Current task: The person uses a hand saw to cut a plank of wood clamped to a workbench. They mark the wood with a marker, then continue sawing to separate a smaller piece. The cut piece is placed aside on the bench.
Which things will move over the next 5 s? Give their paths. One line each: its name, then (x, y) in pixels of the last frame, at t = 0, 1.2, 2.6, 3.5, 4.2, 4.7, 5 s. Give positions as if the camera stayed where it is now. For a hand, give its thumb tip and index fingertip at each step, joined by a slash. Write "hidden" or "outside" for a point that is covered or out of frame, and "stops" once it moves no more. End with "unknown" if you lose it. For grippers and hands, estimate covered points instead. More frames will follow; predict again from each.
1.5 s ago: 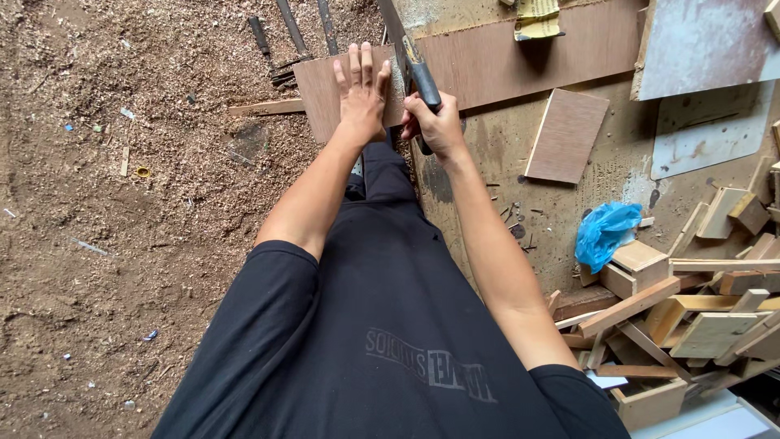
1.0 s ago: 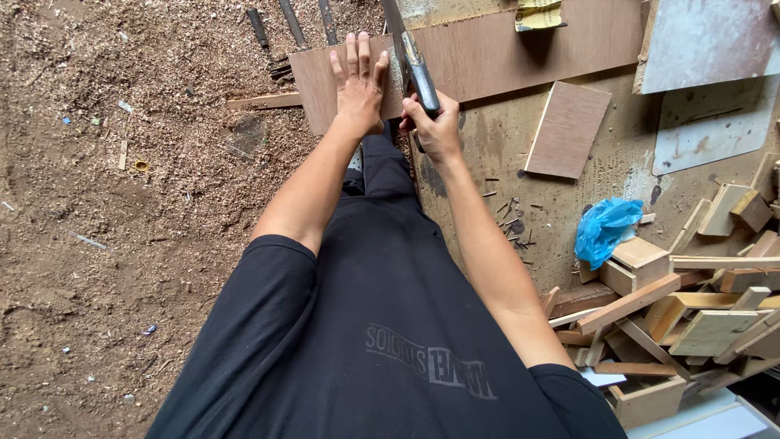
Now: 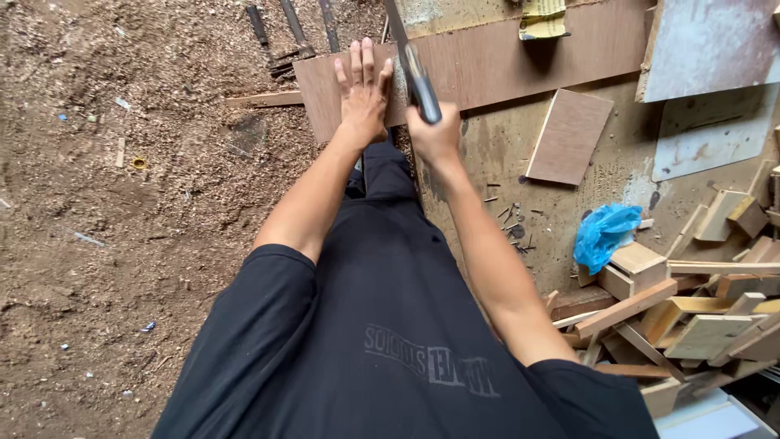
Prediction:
hand saw with dark handle: (408, 54) (413, 70) (442, 170) (441, 195) (433, 136) (441, 160) (404, 44)
right hand: (413, 113)/(418, 132) (421, 128)/(426, 147) (444, 257)/(460, 272) (447, 281)/(453, 296) (438, 200)/(447, 218) (454, 250)/(456, 269) (411, 103)/(413, 119)

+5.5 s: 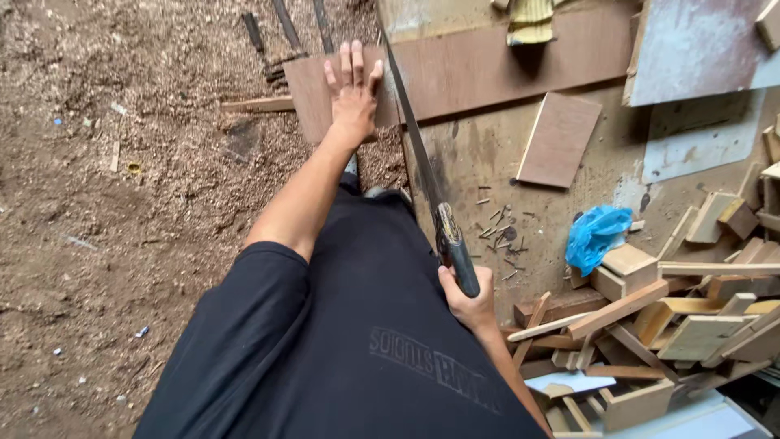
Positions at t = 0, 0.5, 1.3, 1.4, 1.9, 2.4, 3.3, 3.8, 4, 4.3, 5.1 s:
hand saw with dark handle: (429, 180) (408, 84) (397, 64) (395, 62) (433, 200) (399, 72) (392, 49) (416, 137) (428, 173) (412, 171) (398, 71)
left hand: (365, 116)/(378, 55) (373, 130)/(377, 54) (367, 127)/(372, 53) (367, 127)/(372, 53) (371, 126)/(373, 55) (366, 125)/(374, 51) (367, 124)/(370, 54) (362, 122)/(375, 58) (367, 129)/(373, 58) stops
right hand: (440, 260)/(449, 276) (409, 143)/(413, 160) (394, 117)/(393, 124) (393, 117)/(395, 129) (441, 282)/(449, 300) (402, 138)/(410, 146) (391, 103)/(395, 117) (418, 198)/(427, 216) (435, 256)/(440, 274) (416, 249)/(426, 268) (403, 137)/(403, 146)

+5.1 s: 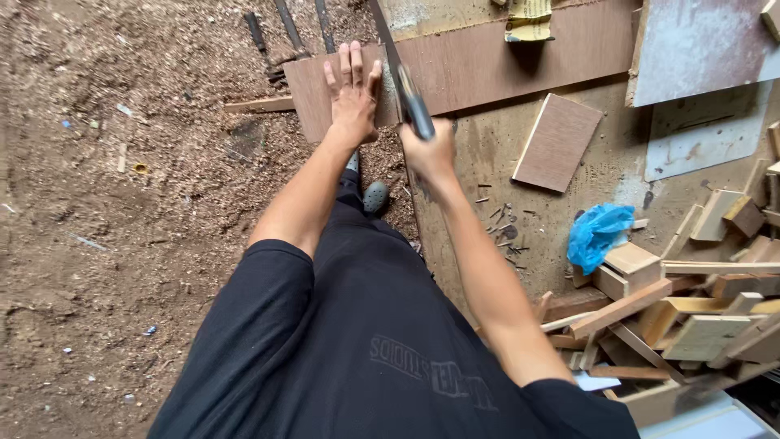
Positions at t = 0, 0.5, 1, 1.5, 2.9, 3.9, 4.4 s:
hand saw with dark handle: (400, 71) (428, 172) (399, 58) (423, 157) (419, 137) (446, 195) (404, 70)
left hand: (369, 127)/(375, 59) (358, 112)/(375, 52) (366, 123)/(375, 58) (365, 125)/(372, 59) (369, 134)/(373, 61) (377, 137)/(375, 62) (371, 129)/(377, 65)
right hand: (404, 136)/(405, 145) (431, 248)/(436, 268) (398, 118)/(403, 133) (426, 230)/(433, 247) (424, 207)/(432, 223) (453, 280)/(462, 298) (406, 126)/(409, 141)

